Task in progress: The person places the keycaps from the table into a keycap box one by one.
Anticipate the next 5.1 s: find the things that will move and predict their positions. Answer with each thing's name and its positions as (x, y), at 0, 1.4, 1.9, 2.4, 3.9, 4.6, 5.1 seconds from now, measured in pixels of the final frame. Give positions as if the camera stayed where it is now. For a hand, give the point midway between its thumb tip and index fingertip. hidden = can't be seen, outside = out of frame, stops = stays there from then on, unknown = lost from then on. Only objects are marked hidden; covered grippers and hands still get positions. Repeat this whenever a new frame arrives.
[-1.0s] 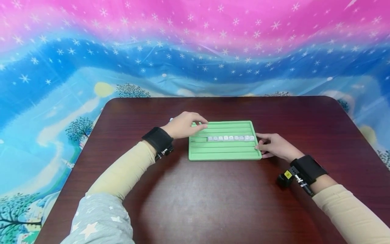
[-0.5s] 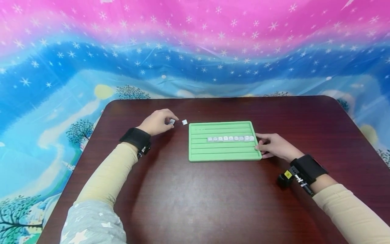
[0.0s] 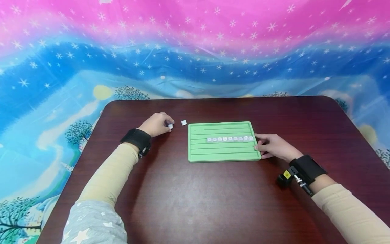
white keycap: (171, 127) (180, 129) (187, 131) (197, 135) (205, 140) stops
left hand: (174, 127) (183, 130) (190, 132) (200, 137) (207, 143) (207, 143) (204, 136)

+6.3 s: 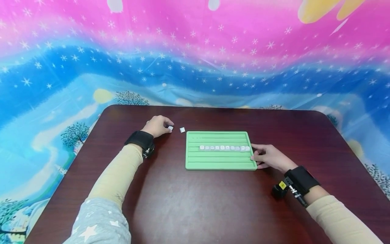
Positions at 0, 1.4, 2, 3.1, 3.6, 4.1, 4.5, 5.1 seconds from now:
white keycap: (171, 128) (183, 135) (192, 139) (196, 148) stops
left hand: (173, 128) (186, 136) (195, 140) (199, 150) (200, 150) (200, 150) (199, 145) (182, 125)

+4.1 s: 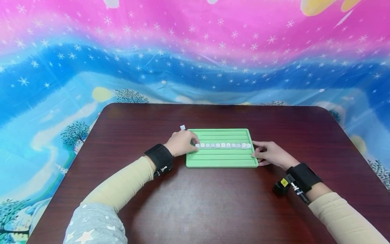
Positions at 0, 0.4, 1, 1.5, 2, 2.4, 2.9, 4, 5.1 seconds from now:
white keycap: (182, 127) (182, 127) (182, 127) (183, 127) (182, 126) (180, 127) (180, 128) (189, 137) (193, 146)
left hand: (201, 148) (199, 143) (182, 123) (187, 127) (186, 126) (184, 129) (186, 130) (193, 139) (195, 147)

